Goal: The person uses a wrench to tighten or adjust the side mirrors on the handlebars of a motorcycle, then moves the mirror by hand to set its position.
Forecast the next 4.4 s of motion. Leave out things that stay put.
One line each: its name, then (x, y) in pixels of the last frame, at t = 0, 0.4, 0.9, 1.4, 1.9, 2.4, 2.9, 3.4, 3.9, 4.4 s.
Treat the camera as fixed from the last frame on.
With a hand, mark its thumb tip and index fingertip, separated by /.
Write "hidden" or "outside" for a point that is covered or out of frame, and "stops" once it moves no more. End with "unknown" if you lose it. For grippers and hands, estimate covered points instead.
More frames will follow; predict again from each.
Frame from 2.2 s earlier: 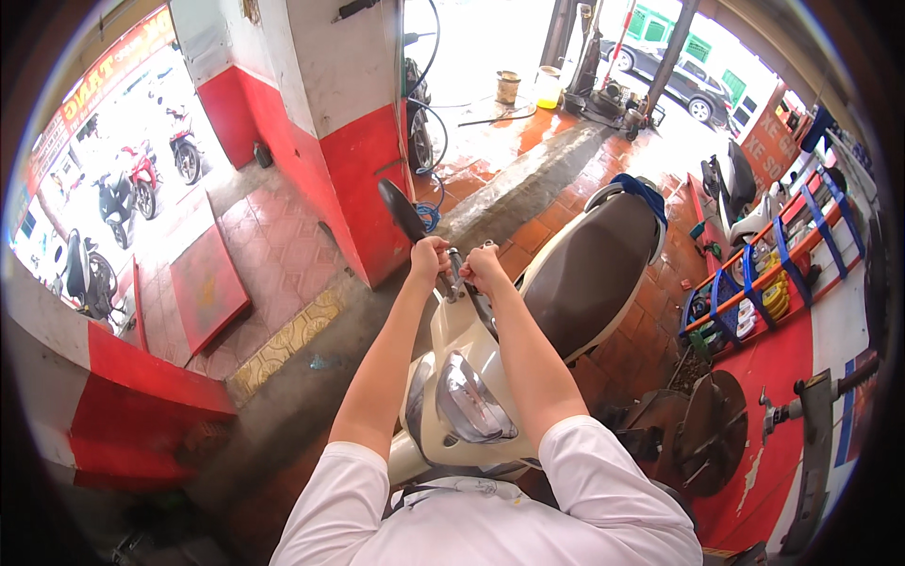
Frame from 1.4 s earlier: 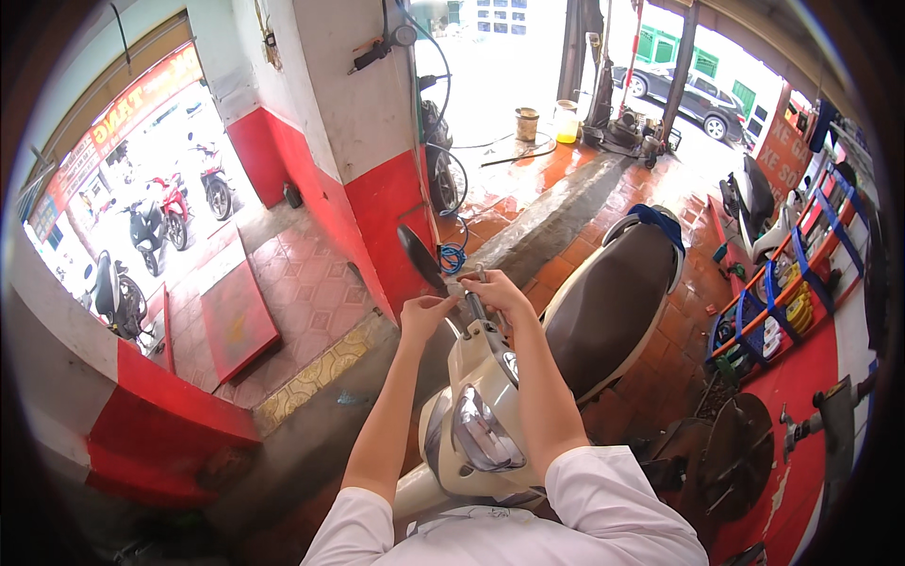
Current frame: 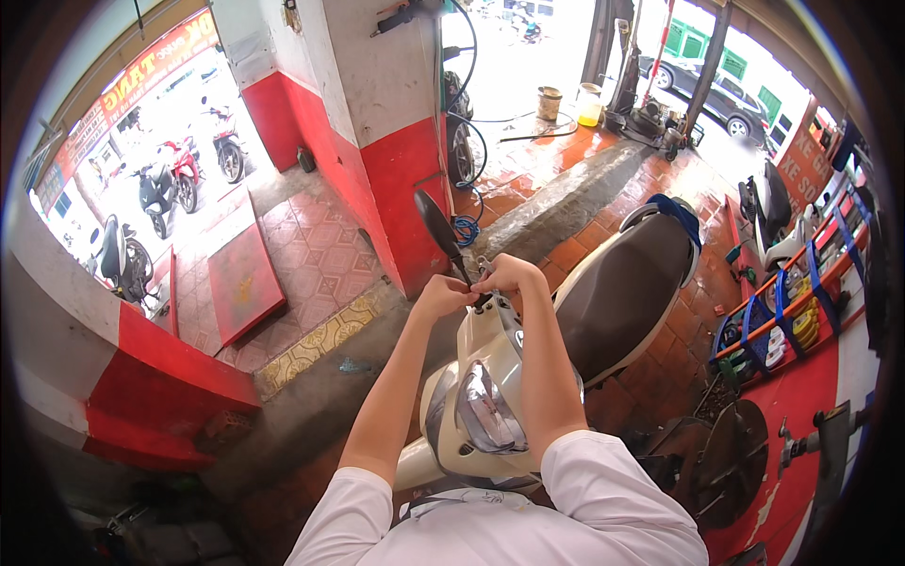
silver combination wrench: (484, 267) (485, 270) (477, 263) (472, 268) (507, 271) (605, 532) (616, 497) (619, 494) (614, 489) (612, 488)
black oval side mirror: hidden hidden hidden hidden (664, 523) (670, 518) (666, 505) (664, 498) (664, 505) (665, 508)
left hand: (476, 297)/(470, 296) (477, 305)/(472, 299) (460, 262)/(469, 262) (455, 260)/(450, 260) (445, 318)/(448, 312) (607, 494)/(628, 481) (609, 474)/(620, 468) (621, 456)/(621, 453) (606, 480)/(619, 467) (607, 482)/(624, 473)
right hand: (475, 293)/(484, 287) (482, 302)/(489, 294) (466, 289)/(477, 279) (463, 291)/(473, 283) (481, 283)/(496, 286) (597, 516)/(598, 508) (609, 481)/(613, 479) (611, 476)/(609, 482) (612, 472)/(608, 474) (608, 469)/(603, 482)

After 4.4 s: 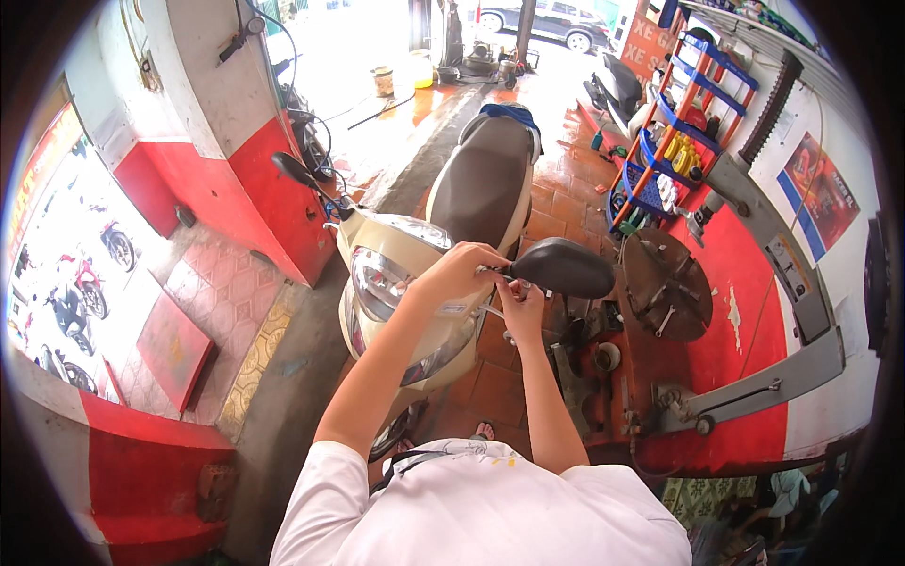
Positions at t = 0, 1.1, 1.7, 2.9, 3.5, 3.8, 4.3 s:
silver combination wrench: (518, 294) (507, 317) (509, 308) (510, 317) (503, 270) (499, 275) (499, 311)
left hand: (498, 277)/(507, 263) (485, 277)/(483, 268) (484, 276)/(486, 268) (481, 276)/(491, 268) (484, 283)/(478, 275) (484, 283)/(478, 267) (479, 285)/(485, 265)
right hand: (500, 278)/(507, 293) (496, 278)/(503, 294) (491, 281)/(492, 282) (492, 282)/(494, 284) (490, 285)/(488, 280) (488, 285)/(487, 284) (480, 286)/(490, 297)

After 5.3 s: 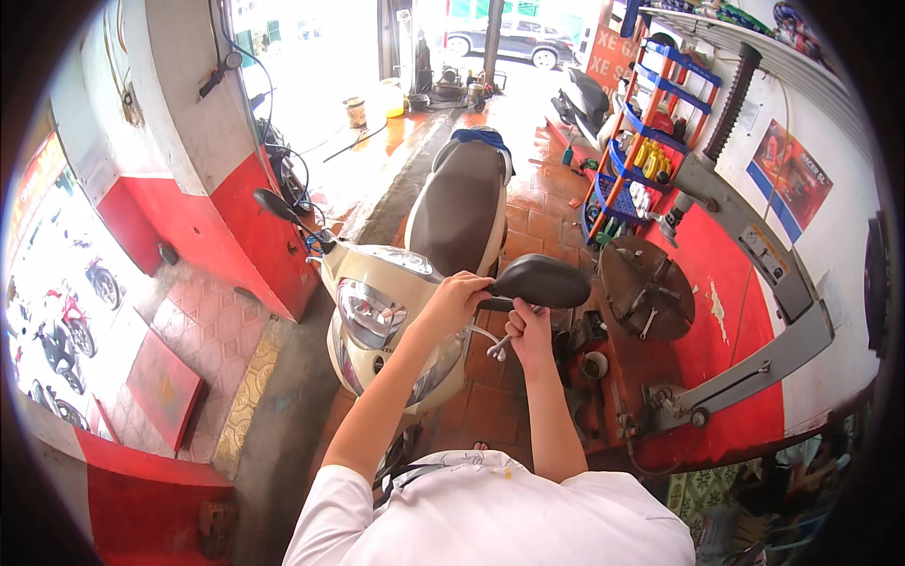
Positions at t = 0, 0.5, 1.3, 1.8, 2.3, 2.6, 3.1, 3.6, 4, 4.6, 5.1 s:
silver combination wrench: (506, 337) (516, 331) (565, 364) (593, 401) (624, 411) (653, 384) (675, 334) (665, 324) (660, 321) (659, 313) (659, 313)
left hand: (488, 295)/(495, 279) (488, 295)/(493, 275) (530, 404)/(531, 416) (539, 438)/(548, 432) (533, 400)/(725, 483) (684, 326)/(773, 359) (613, 321)/(630, 331) (613, 311)/(626, 324) (611, 312)/(624, 325) (608, 317)/(622, 326) (609, 320)/(619, 329)
right hand: (515, 298)/(525, 301) (508, 300)/(521, 287) (562, 354)/(556, 348) (574, 431)/(561, 431) (603, 436)/(595, 434) (621, 407)/(622, 399) (657, 339)/(653, 342) (649, 332)/(646, 337) (644, 332)/(643, 339) (644, 327)/(644, 335) (643, 335)/(645, 340)

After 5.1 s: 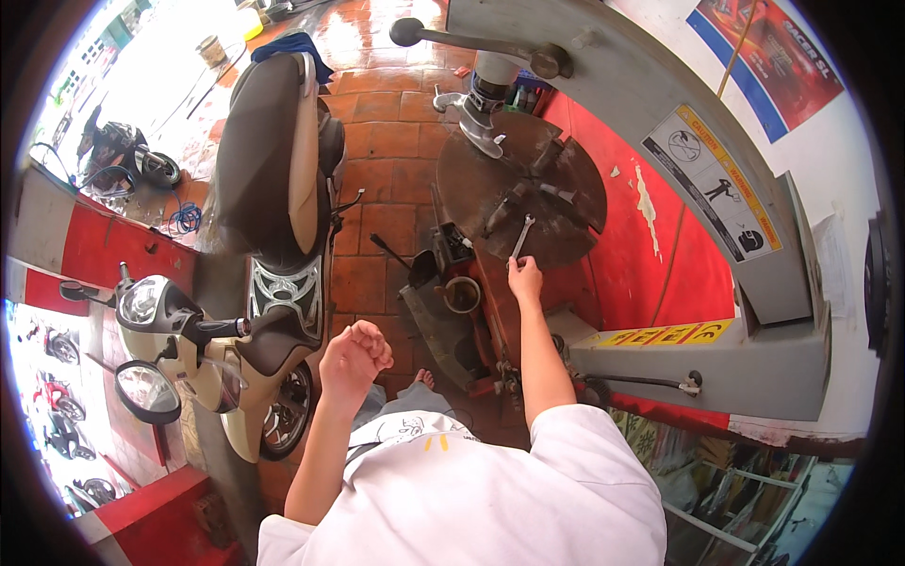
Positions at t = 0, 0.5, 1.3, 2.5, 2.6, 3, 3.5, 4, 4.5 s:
left hand: (347, 328)/(372, 337) (347, 338)/(355, 349) (358, 411)/(358, 423) outside outside (580, 561)/outside (608, 541)/(602, 548) (639, 546)/(634, 551) (643, 549)/(638, 553)
right hand: (512, 260)/(519, 265) (450, 368)/(446, 369) (436, 461)/(427, 453) outside outside outside outside outside outside

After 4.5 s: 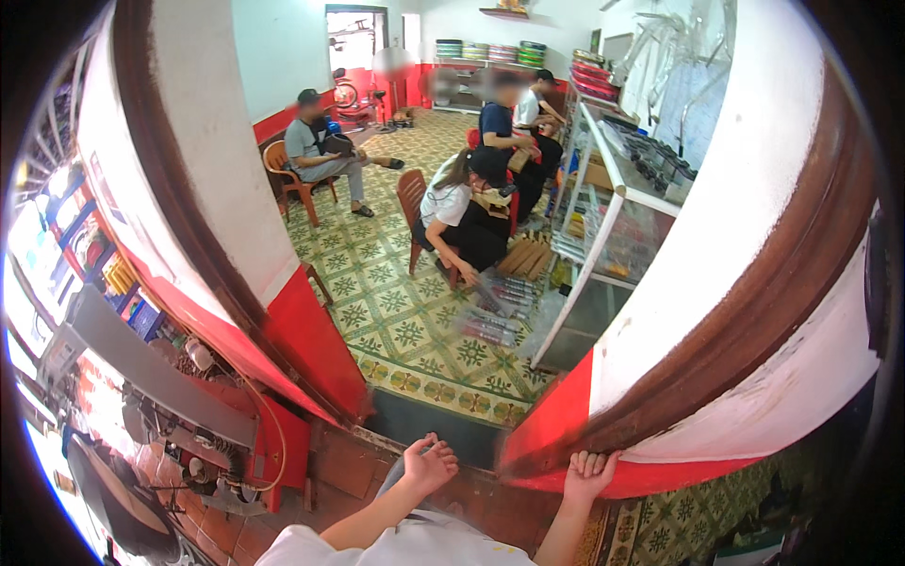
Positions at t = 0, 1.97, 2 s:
left hand: (431, 439)/(439, 446) (449, 440)/(449, 444) (449, 440)/(449, 444)

